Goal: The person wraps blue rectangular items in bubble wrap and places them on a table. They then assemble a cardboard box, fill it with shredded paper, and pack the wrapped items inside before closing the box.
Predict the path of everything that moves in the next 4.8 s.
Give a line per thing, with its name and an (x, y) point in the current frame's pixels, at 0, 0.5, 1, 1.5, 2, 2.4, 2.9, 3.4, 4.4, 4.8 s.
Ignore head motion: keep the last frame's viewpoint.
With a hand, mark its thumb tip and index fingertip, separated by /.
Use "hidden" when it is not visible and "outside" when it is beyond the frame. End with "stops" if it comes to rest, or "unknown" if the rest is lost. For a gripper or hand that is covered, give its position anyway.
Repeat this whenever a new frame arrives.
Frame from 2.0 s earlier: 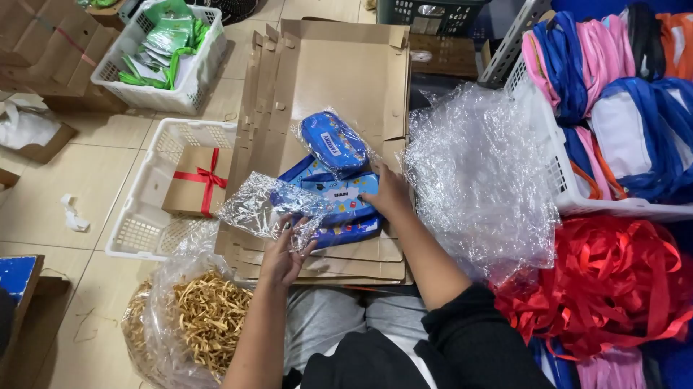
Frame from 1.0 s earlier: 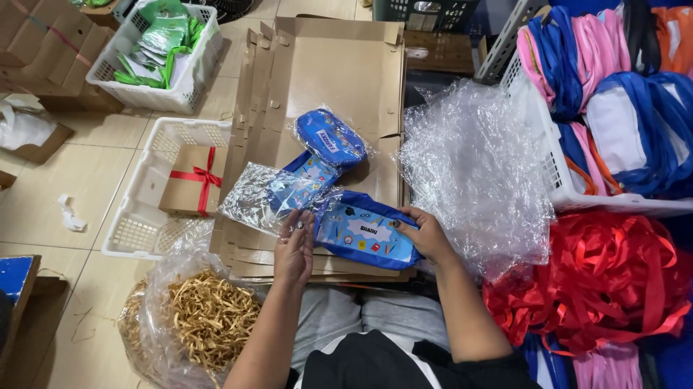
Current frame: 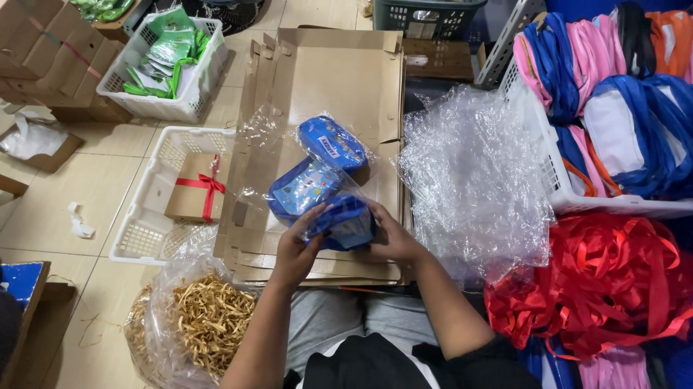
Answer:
light blue printed pencil pouch: (342, 221) (360, 218) (355, 214) (330, 209) (335, 193) (352, 194) (355, 199) (355, 204) (357, 220) (338, 226)
clear plastic bag: (284, 168) (348, 161) (349, 186) (307, 185) (331, 186) (352, 194) (353, 202) (355, 204) (357, 220) (338, 226)
left hand: (325, 236)/(325, 207) (346, 233)/(353, 213) (346, 245)/(345, 231) (320, 214)/(320, 218) (347, 237)/(339, 219) (341, 229)/(332, 222) (342, 246)/(315, 213) (347, 237)/(347, 239) (345, 244)/(305, 213) (302, 230)/(290, 220)
right hand: (359, 252)/(358, 203) (372, 222)/(376, 196) (369, 230)/(369, 224) (371, 248)/(371, 230) (361, 234)/(367, 224) (349, 244)/(343, 224) (370, 242)/(369, 239) (377, 235)/(381, 233) (393, 227)/(395, 217) (396, 217)/(380, 236)

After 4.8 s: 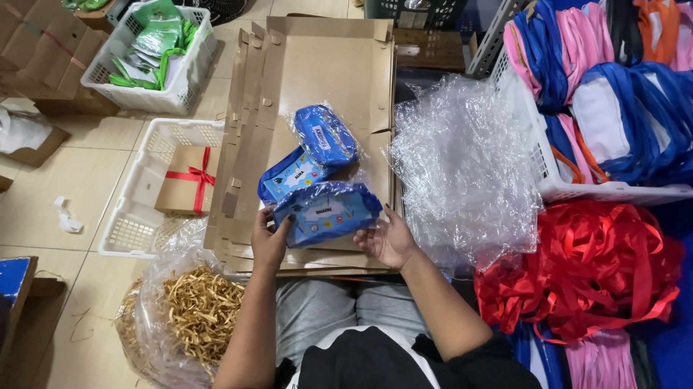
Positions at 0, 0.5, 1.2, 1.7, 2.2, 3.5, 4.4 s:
light blue printed pencil pouch: (327, 214) (330, 220) (330, 220) (329, 218) (331, 218) (343, 135) (343, 135)
clear plastic bag: (327, 214) (330, 220) (330, 220) (329, 218) (331, 218) (343, 135) (343, 135)
dark blue printed pencil pouch: (293, 223) (293, 223) (293, 223) (293, 223) (293, 223) (293, 223) (346, 232)
left hand: (291, 218)/(278, 208) (311, 221)/(296, 202) (326, 226)/(314, 197) (326, 227)/(314, 198) (326, 227)/(316, 198) (333, 275)/(321, 237) (341, 230)/(339, 216)
right hand: (385, 204)/(369, 223) (350, 217)/(346, 190) (335, 225)/(333, 193) (335, 226)/(333, 194) (335, 224)/(334, 195) (364, 267)/(359, 232) (422, 223)/(420, 206)

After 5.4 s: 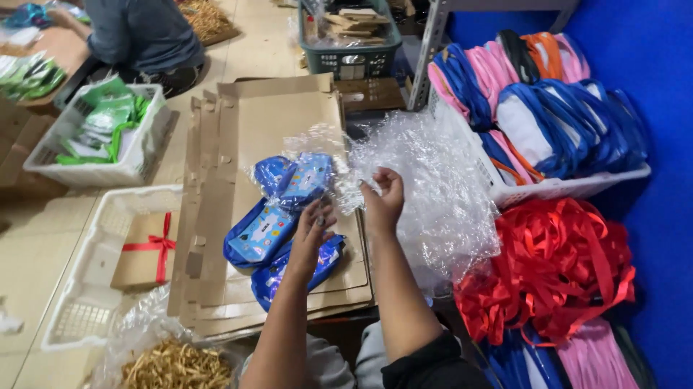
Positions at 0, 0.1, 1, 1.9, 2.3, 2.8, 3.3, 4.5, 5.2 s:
dark blue printed pencil pouch: (298, 270) (298, 270) (298, 270) (299, 273) (315, 256) (319, 235) (298, 231) (307, 220) (275, 210)
clear plastic bag: (330, 168) (292, 185) (271, 202) (231, 221) (220, 217) (206, 207) (213, 189) (297, 195) (270, 202)
left hand: (323, 215)/(318, 201) (308, 206)/(290, 204) (271, 232)/(266, 225) (230, 235)/(237, 234) (271, 231)/(232, 229) (262, 226)/(233, 215) (263, 229)/(227, 211) (299, 241)/(294, 232) (268, 228)/(270, 225)
right hand: (360, 185)/(381, 171) (330, 205)/(349, 184) (311, 229)/(305, 196) (302, 259)/(299, 235) (321, 247)/(319, 236) (330, 225)/(332, 214) (311, 224)/(314, 212) (317, 218)/(319, 208) (312, 232)/(309, 214)

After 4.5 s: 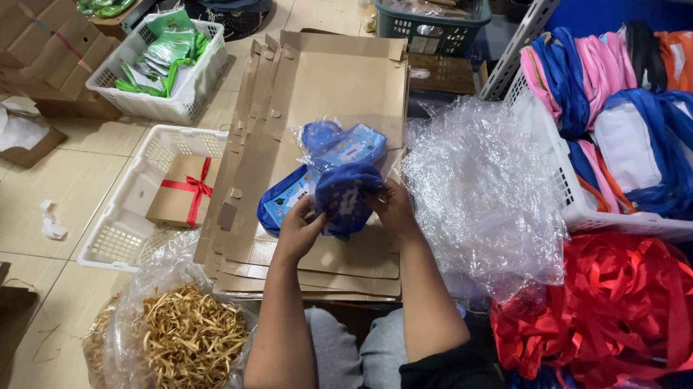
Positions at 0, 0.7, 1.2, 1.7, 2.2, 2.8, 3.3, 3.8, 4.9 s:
dark blue printed pencil pouch: (348, 198) (315, 179) (303, 180) (304, 182) (292, 172) (301, 195) (309, 195) (304, 195) (318, 182)
clear plastic bag: (342, 168) (311, 168) (298, 176) (300, 182) (289, 172) (301, 195) (309, 195) (304, 195) (318, 182)
left hand: (332, 217)/(329, 206) (302, 196)/(306, 192) (296, 188)/(303, 174) (299, 203)/(296, 183) (292, 202)/(285, 187) (286, 218)/(246, 188) (309, 197)/(312, 199) (302, 214)/(291, 220) (292, 193)/(264, 180)
right hand: (358, 198)/(362, 187) (348, 211)/(349, 190) (324, 224)/(320, 196) (340, 213)/(339, 183) (323, 217)/(319, 213) (340, 191)/(340, 184) (346, 185)/(347, 187) (336, 207)/(346, 207) (356, 188)/(357, 174)

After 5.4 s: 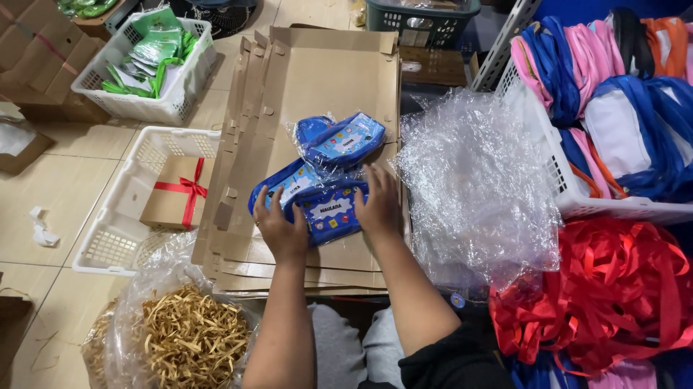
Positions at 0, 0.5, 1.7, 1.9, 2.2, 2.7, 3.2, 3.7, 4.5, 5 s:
dark blue printed pencil pouch: (328, 211) (325, 215) (335, 156) (349, 126) stops
clear plastic bag: (328, 211) (325, 215) (335, 156) (347, 128) stops
clear plastic bag: hidden hidden hidden hidden hidden (453, 147) (300, 158) (295, 163) (290, 172) (269, 163)
clear plastic bag: hidden hidden hidden hidden hidden (463, 151) (380, 180) (435, 174) (467, 182) hidden
left hand: (295, 207)/(283, 187) (318, 214)/(299, 192) (273, 196)/(252, 189) (299, 199)/(279, 187) (329, 199)/(313, 188) (369, 211)/(365, 193) (325, 195)/(323, 176) (302, 190)/(307, 176) (294, 198)/(303, 189) (276, 202)/(270, 189)
right hand: (359, 190)/(364, 166) (334, 208)/(343, 177) (380, 170)/(386, 160) (392, 164)/(416, 143) (447, 189)/(482, 165) (470, 165)/(484, 144) (357, 202)/(372, 152) (484, 174)/(492, 165) (361, 190)/(360, 159) (326, 188)/(328, 181)

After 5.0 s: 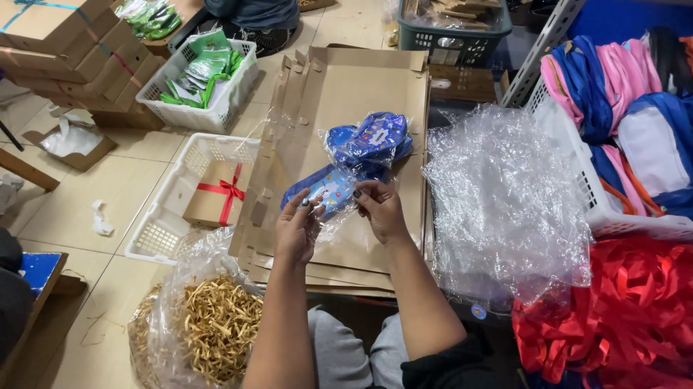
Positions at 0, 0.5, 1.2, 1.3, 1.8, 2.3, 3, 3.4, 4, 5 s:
light blue printed pencil pouch: (322, 192) (322, 192) (322, 192) (322, 192) (320, 206) (331, 230) (349, 225) (351, 221) (346, 209) (356, 214)
clear plastic bag: (303, 168) (303, 176) (291, 166) (255, 167) (225, 179) (234, 176) (255, 172) (270, 174) (292, 174) (320, 168)
left hand: (307, 204)/(303, 192) (303, 203)/(305, 195) (307, 201)/(300, 191) (290, 204)/(283, 195) (254, 202)/(252, 193) (275, 194)/(260, 190) (294, 194)/(282, 182) (301, 196)/(288, 182) (329, 213)/(325, 187) (341, 218)/(342, 197)
right hand: (354, 192)/(356, 186) (354, 200)/(355, 193) (354, 191)/(361, 194) (347, 194)/(350, 197) (326, 236)/(326, 224) (305, 245)/(312, 244) (362, 209)/(364, 204) (366, 206)/(369, 200) (357, 196)/(368, 200) (375, 194)/(376, 185)

